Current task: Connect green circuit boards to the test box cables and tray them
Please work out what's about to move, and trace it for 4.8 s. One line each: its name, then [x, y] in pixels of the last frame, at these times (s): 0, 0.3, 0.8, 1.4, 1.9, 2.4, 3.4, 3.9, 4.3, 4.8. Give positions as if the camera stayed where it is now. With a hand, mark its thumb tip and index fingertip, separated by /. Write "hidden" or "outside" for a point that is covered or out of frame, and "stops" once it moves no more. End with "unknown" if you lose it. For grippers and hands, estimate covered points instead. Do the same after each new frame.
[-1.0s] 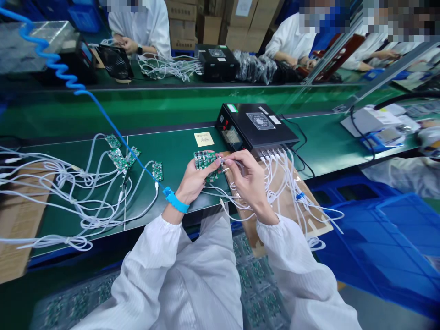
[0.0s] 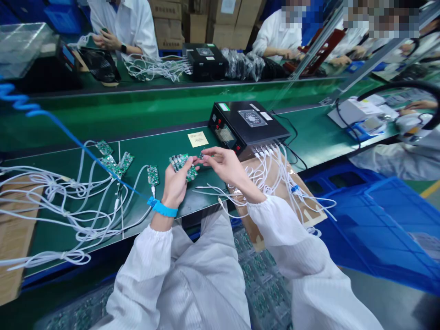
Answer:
stack of green circuit boards: [181, 166] [185, 186] [187, 182] [191, 189] [198, 194] [198, 194] [187, 180] [193, 178] [194, 178] [189, 182]
white test cable: hidden hidden [232, 209] [232, 209] [232, 209] [232, 209] [224, 193] [220, 194] [221, 192] [224, 191]
left hand: [196, 156]/[193, 157] [196, 176]/[192, 177] [198, 173]/[195, 172] [206, 185]/[200, 185] [211, 202]/[205, 189] [208, 201]/[205, 190] [194, 175]/[192, 173] [204, 173]/[203, 171] [208, 173]/[205, 170] [206, 175]/[201, 175]
right hand: [202, 156]/[199, 154] [192, 164]/[189, 154] [236, 180]/[228, 173] [240, 206]/[230, 190] [240, 203]/[239, 194] [243, 204]/[238, 197] [216, 191]/[214, 194] [214, 193]/[212, 197] [216, 191]/[212, 195] [220, 192]/[217, 188]

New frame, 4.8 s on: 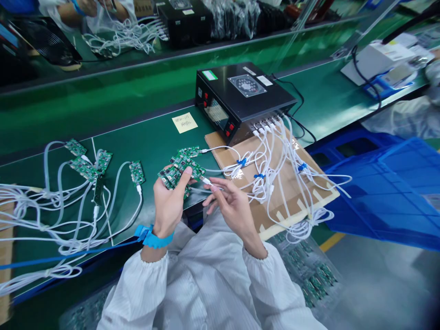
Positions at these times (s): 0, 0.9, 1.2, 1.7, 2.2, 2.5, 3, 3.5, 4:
stack of green circuit boards: [172, 178] [176, 178] [176, 179] [172, 177] [169, 181] [169, 183] [170, 184] [172, 188] [172, 187]
green circuit board: [190, 168] [192, 168] [193, 168] [190, 165] [190, 168] [191, 170] [190, 175] [195, 179] [194, 180]
gray test cable: hidden hidden hidden [211, 200] [218, 198] [222, 193] [247, 181] [214, 204] [219, 198]
left hand: [191, 167]/[186, 167] [198, 169]/[189, 176] [197, 169]/[189, 175] [190, 165]/[187, 173] [191, 170]/[183, 174] [191, 172]/[183, 176] [192, 173]/[180, 164] stops
right hand: [211, 186]/[208, 180] [211, 182]/[209, 182] [212, 180]/[208, 179] [211, 209]/[199, 198] [212, 204]/[206, 198] [211, 199]/[206, 193] [244, 184]/[246, 181] [218, 205]/[212, 204] [219, 201]/[213, 198]

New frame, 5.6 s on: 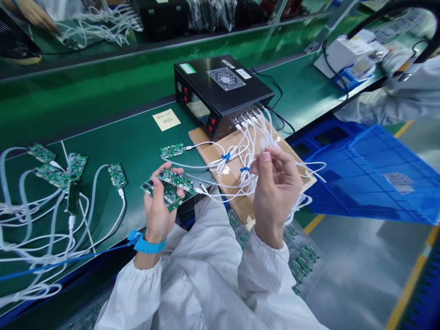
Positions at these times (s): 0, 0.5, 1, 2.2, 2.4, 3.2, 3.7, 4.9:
stack of green circuit boards: [159, 192] [171, 190] [169, 190] [172, 188] [173, 188] [177, 181] [179, 180] [182, 174]
green circuit board: [177, 181] [189, 186] [190, 190] [193, 189] [194, 190] [198, 188] [201, 187] [200, 178]
gray test cable: [256, 165] [202, 180] [202, 181] [207, 180] [206, 184] [203, 185] [209, 181] [198, 167]
left hand: [155, 174]/[169, 166] [180, 178]/[187, 172] [182, 180]/[189, 173] [188, 182]/[192, 176] [188, 185]/[191, 176] [194, 180]/[193, 171] [198, 179]/[196, 168] [199, 171]/[198, 165]
right hand: [264, 155]/[260, 147] [198, 183]/[186, 179] [196, 188]/[187, 185] [201, 183]/[191, 184] [200, 183]/[189, 185] [202, 182]/[191, 181] [206, 181]/[196, 181] [222, 197]/[220, 190]

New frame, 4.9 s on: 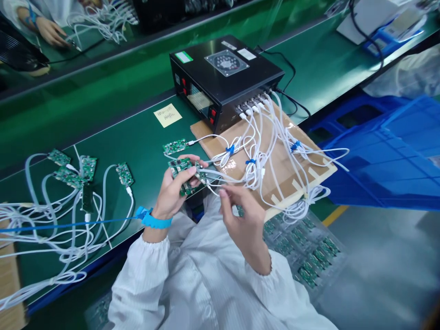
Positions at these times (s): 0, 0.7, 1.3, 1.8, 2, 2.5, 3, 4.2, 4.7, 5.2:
stack of green circuit boards: [181, 171] [177, 171] [179, 173] [164, 167] [164, 166] [165, 170] [168, 173] [174, 168] [171, 172] [160, 184]
green circuit board: [199, 174] [195, 163] [199, 166] [190, 169] [190, 171] [189, 174] stops
white test cable: hidden hidden hidden hidden hidden hidden [219, 205] [237, 200] stops
left hand: [197, 167]/[197, 161] [182, 147]/[190, 147] [184, 146]/[190, 149] [179, 153]/[178, 162] [181, 152]/[177, 165] [181, 160]/[179, 161] [184, 165]/[181, 164] [192, 158]/[188, 162] [190, 164]/[182, 183] [174, 180]/[165, 174]
right hand: [224, 192]/[221, 185] [217, 189]/[210, 183] [220, 192]/[215, 182] [211, 184]/[205, 186] [210, 185]/[206, 188] [207, 191]/[208, 186] [217, 208]/[215, 199] [233, 208]/[235, 205] unknown

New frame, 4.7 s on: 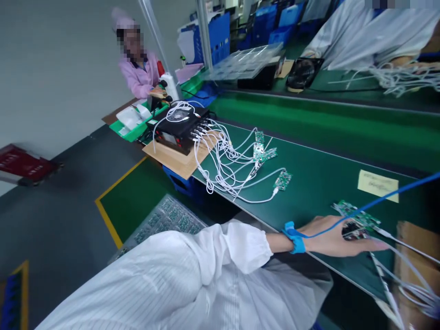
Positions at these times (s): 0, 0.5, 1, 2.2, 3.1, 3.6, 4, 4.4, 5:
stack of green circuit boards: [353, 230] [328, 222] [404, 297] [439, 281] [431, 275] [414, 270] [414, 270] [421, 277] [417, 279]
left hand: [403, 257]/[354, 249] [360, 242]/[344, 223] outside outside outside outside outside outside outside

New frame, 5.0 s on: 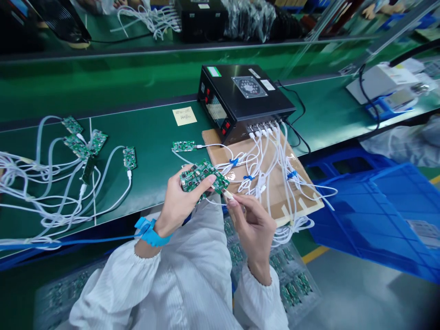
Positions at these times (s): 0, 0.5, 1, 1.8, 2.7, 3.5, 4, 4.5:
stack of green circuit boards: [194, 178] [193, 179] [203, 198] [207, 202] [203, 202] [176, 202] [188, 210] [219, 236]
green circuit board: [219, 182] [214, 186] [220, 189] [224, 200] [223, 195] [211, 192] [217, 192] [226, 192]
white test cable: [231, 198] [232, 208] [232, 208] [232, 208] [231, 218] [220, 210] [223, 209] [241, 227]
left hand: [219, 175]/[209, 179] [217, 175]/[204, 175] [214, 174]/[217, 179] [228, 186]/[225, 189] [226, 175]/[223, 184] [189, 177]/[186, 180] [188, 195]/[191, 186] [233, 211]/[232, 205]
right hand: [232, 203]/[230, 196] [243, 196]/[240, 187] [235, 189]/[233, 178] [234, 194]/[230, 189] [233, 217]/[234, 209] [219, 214]/[217, 210] [219, 210]/[217, 207] [310, 243]/[317, 238]

